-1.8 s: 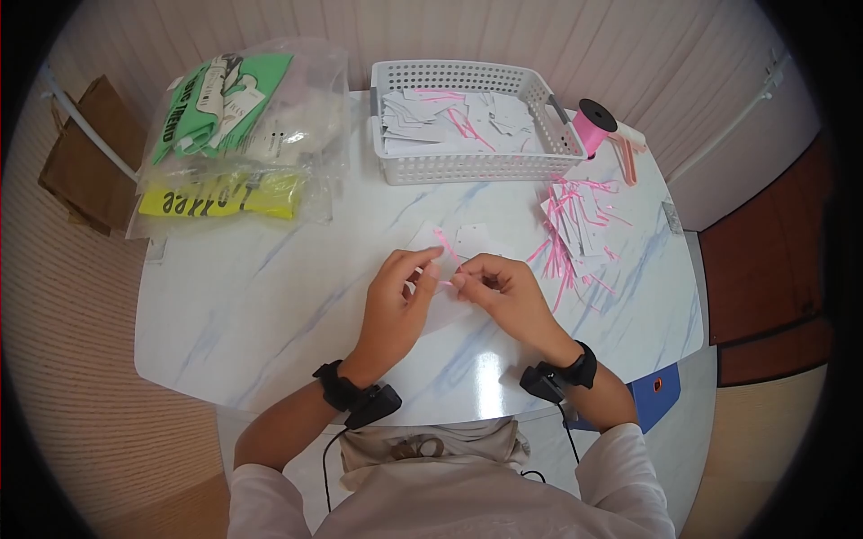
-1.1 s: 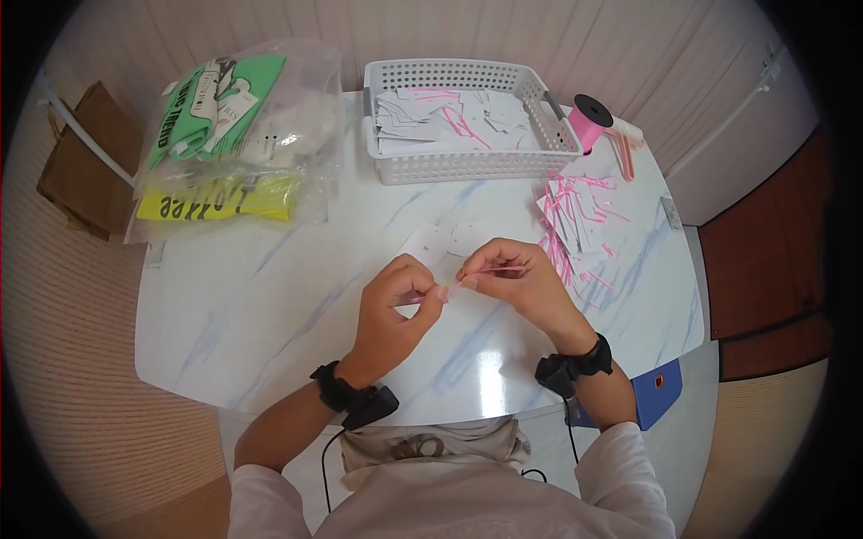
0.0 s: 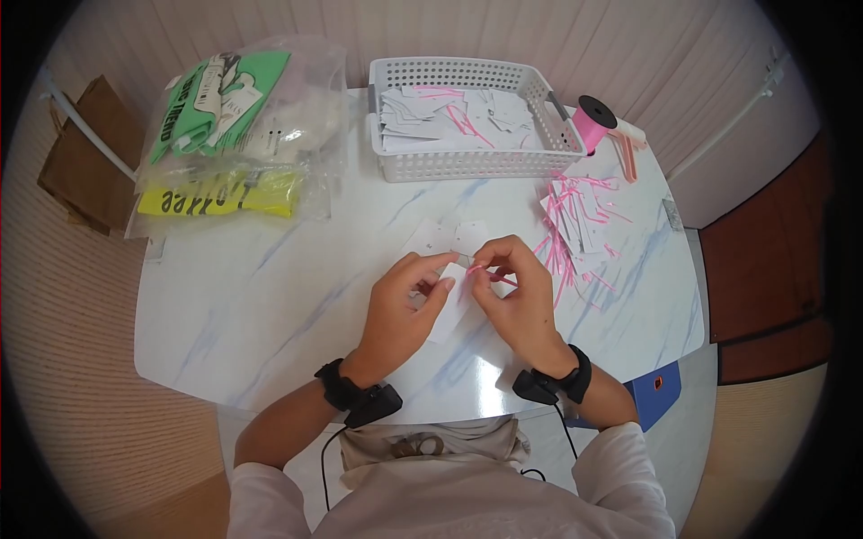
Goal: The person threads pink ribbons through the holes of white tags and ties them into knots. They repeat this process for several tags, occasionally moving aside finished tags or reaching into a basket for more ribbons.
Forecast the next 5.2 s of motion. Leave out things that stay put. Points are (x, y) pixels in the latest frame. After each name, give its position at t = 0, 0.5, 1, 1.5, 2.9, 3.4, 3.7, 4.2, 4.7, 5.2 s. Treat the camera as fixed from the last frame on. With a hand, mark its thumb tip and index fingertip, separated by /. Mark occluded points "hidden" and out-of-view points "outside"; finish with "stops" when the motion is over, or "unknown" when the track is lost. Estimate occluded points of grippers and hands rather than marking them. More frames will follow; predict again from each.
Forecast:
white paper tag: (449, 302) (444, 311) (438, 307) (429, 302) (449, 314) (522, 224) (590, 221) (601, 225) stops
pink ribbon piece: (479, 271) (460, 274) (441, 270) (434, 278) (444, 279) (508, 191) (596, 189) hidden hidden hidden
white paper tag: (472, 233) (472, 233) (472, 233) (472, 233) (472, 233) (472, 233) (472, 233) (472, 243) (478, 219) (483, 212)
white paper tag: (427, 240) (427, 240) (427, 240) (427, 240) (427, 240) (427, 240) (427, 240) (414, 246) (401, 234) (403, 249)
left hand: (448, 282)/(451, 257) (444, 278)/(448, 267) (429, 269)/(433, 266) (419, 259)/(422, 258) (444, 279)/(445, 279) (402, 236)/(414, 239) (423, 264)/(401, 243) (417, 268)/(390, 259) (400, 244)/(392, 237) (397, 249)/(393, 237)
right hand: (475, 273)/(477, 253) (464, 276)/(461, 262) (462, 277)/(458, 260) (453, 296)/(452, 282) (472, 264)/(477, 238) (542, 236)/(544, 202) (585, 221)/(599, 195) (502, 254)/(506, 243) (502, 232)/(501, 239) (505, 227)/(505, 241)

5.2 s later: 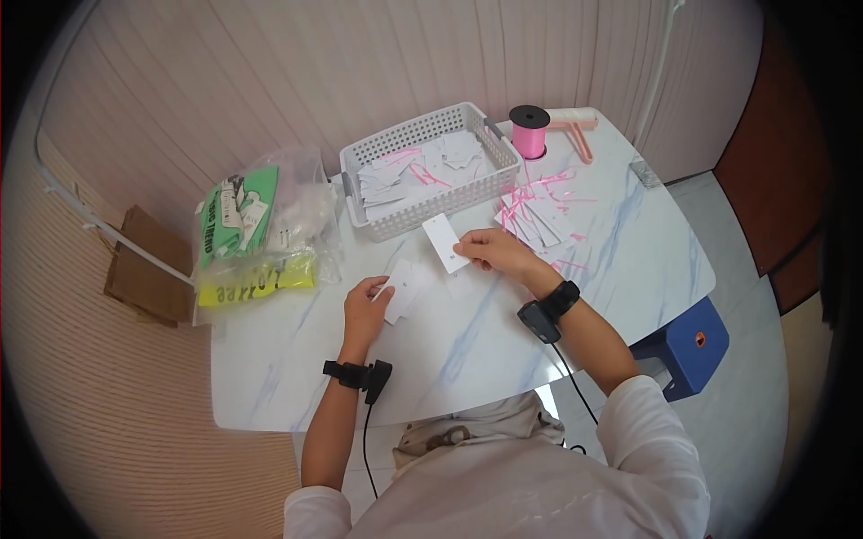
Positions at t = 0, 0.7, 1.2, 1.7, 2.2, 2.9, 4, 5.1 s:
white paper tag: (446, 243) (431, 261) (438, 287) (449, 298) (450, 301) (457, 308) (413, 289) (410, 293)
white paper tag: (398, 288) (395, 275) (431, 287) (442, 293) (442, 294) (449, 302) (398, 285) (398, 291)
pink ribbon piece: hidden hidden hidden (410, 170) (410, 170) (410, 170) (402, 171) (413, 245)
left hand: (390, 289)/(387, 281) (388, 280)/(390, 280) (428, 291)/(426, 289) (433, 297)/(434, 296) (433, 298)/(435, 294) (438, 306)/(440, 301) (384, 279)/(411, 277) (382, 280)/(414, 266)
right hand: (455, 250)/(461, 260) (443, 263)/(450, 271) (439, 268)/(446, 255) (442, 273)/(442, 277) unknown

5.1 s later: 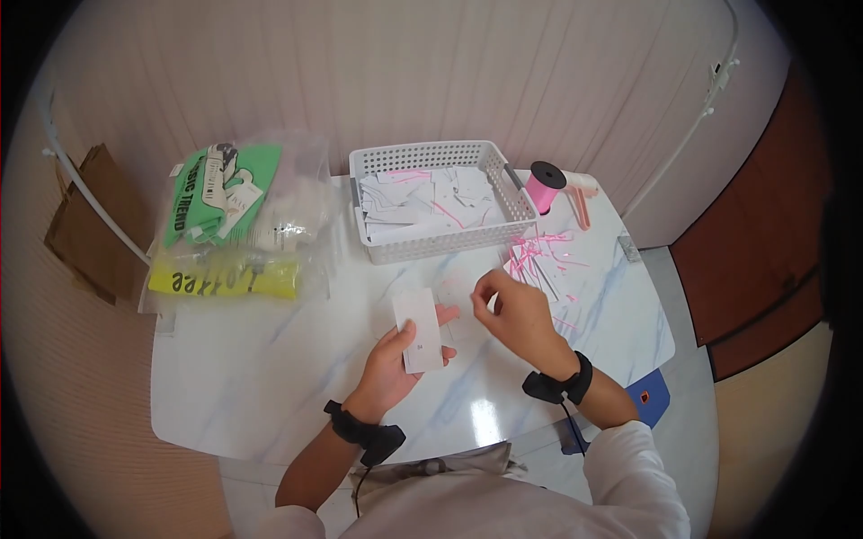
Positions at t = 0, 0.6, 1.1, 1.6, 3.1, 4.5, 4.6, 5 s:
white paper tag: (418, 330) (428, 338) (437, 344) (434, 342) (419, 330) (427, 336) stops
white paper tag: (418, 330) (428, 338) (437, 344) (434, 342) (419, 330) (427, 336) stops
pink ribbon piece: (458, 288) (450, 310) (464, 312) (462, 310) (457, 309) (445, 313) stops
left hand: (409, 318)/(438, 307) (423, 327)/(448, 319) (432, 335)/(456, 330) (430, 332)/(452, 327) (414, 321)/(432, 304) (428, 339)/(437, 335) stops
right hand: (476, 301)/(483, 295) (477, 333)/(469, 329) (473, 290)/(450, 298) (460, 304)/(448, 309) (450, 316)/(451, 306) (441, 320)/(445, 312) stops

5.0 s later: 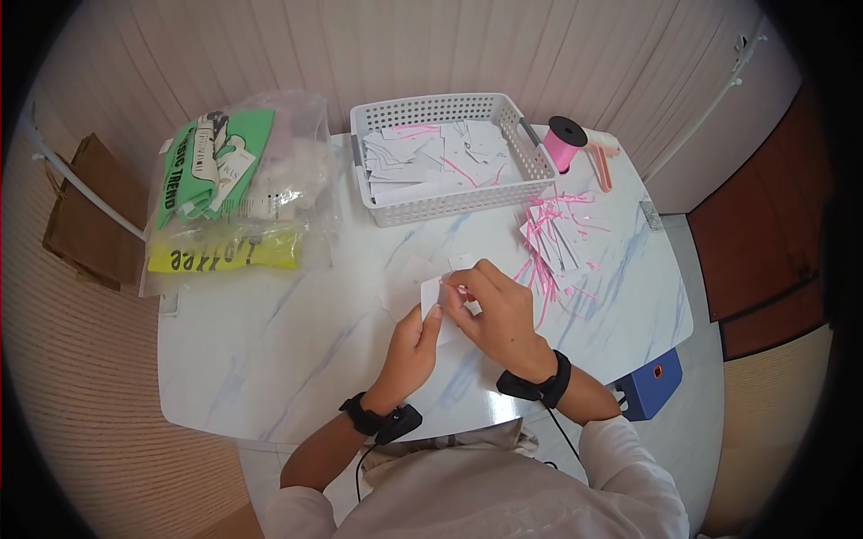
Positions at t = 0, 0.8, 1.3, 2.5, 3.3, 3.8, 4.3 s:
white paper tag: (434, 307) (437, 306) (435, 306) (462, 327) (437, 313) (449, 319) (451, 344)
white paper tag: (434, 307) (437, 306) (435, 306) (462, 327) (437, 313) (449, 319) (451, 344)
pink ribbon piece: (452, 288) (452, 286) (448, 285) (475, 285) (442, 302) (455, 303) (466, 290)
left hand: (437, 308)/(446, 301) (439, 310)/(448, 306) (435, 307)/(439, 289) (459, 324)/(472, 300) (432, 303)/(437, 278) (446, 314)/(453, 295) (446, 314)/(446, 308)
right hand: (451, 292)/(455, 285) (452, 288)/(456, 282) (451, 290)/(453, 280) (480, 244)/(473, 253) (459, 325)/(454, 287) (469, 317)/(462, 313) (478, 324)/(481, 321)

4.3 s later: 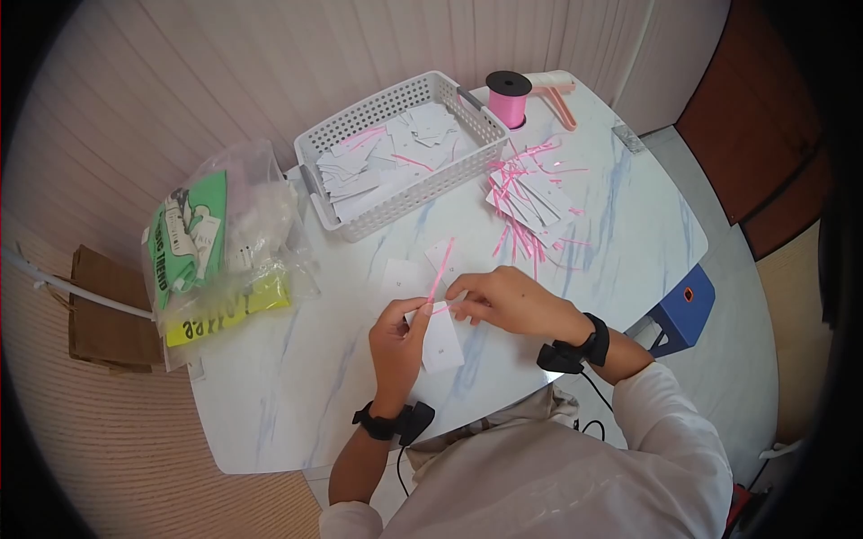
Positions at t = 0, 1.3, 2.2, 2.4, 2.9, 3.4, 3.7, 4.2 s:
white paper tag: (438, 337) (444, 339) (435, 336) (439, 333) (441, 340) (445, 348) (448, 345) (407, 322)
pink ribbon piece: (438, 280) (410, 275) (400, 302) (406, 306) (404, 303) (424, 305) (422, 307) (416, 314)
left hand: (426, 309)/(426, 303) (423, 306)/(424, 301) (408, 306)/(419, 305) (414, 307)/(422, 305) (417, 310)/(419, 298) (425, 315)/(426, 299) (420, 315)/(419, 296) (420, 320)/(409, 293)
right hand: (457, 311)/(462, 306) (427, 306)/(428, 293) (432, 300)/(434, 297) (435, 301)/(437, 296) (428, 321)/(425, 314) (428, 330)/(432, 321) (427, 327)/(428, 322) (436, 300)/(433, 299)

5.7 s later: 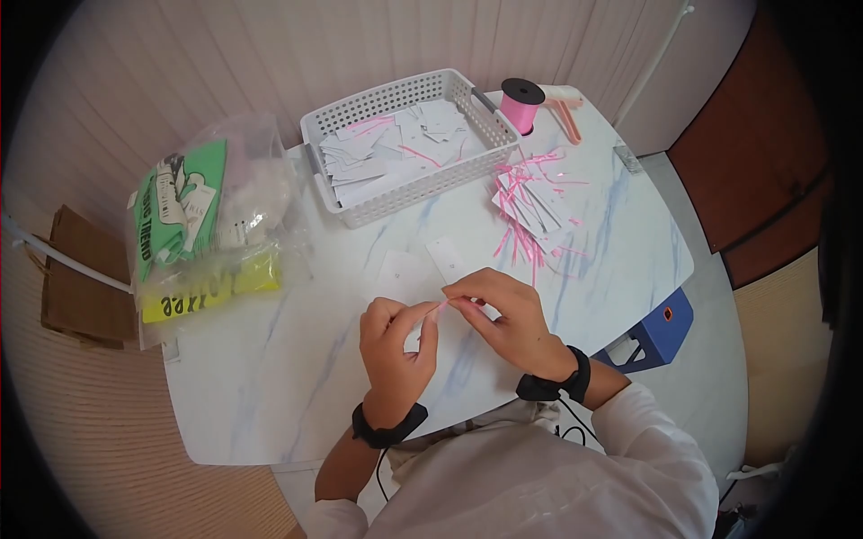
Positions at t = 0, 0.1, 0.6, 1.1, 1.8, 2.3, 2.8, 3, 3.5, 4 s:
pink ribbon piece: (442, 306) (444, 305) (448, 309) (448, 304) (463, 318) (443, 316) (450, 315) stops
right hand: (460, 304)/(452, 287) (461, 305)/(452, 290) (464, 303)/(448, 284) (466, 313)/(456, 298) (465, 311)/(460, 302) (467, 320)/(456, 307) (463, 319)/(454, 304) (467, 319)/(454, 305) (470, 331)/(457, 327) (471, 325)/(460, 319)

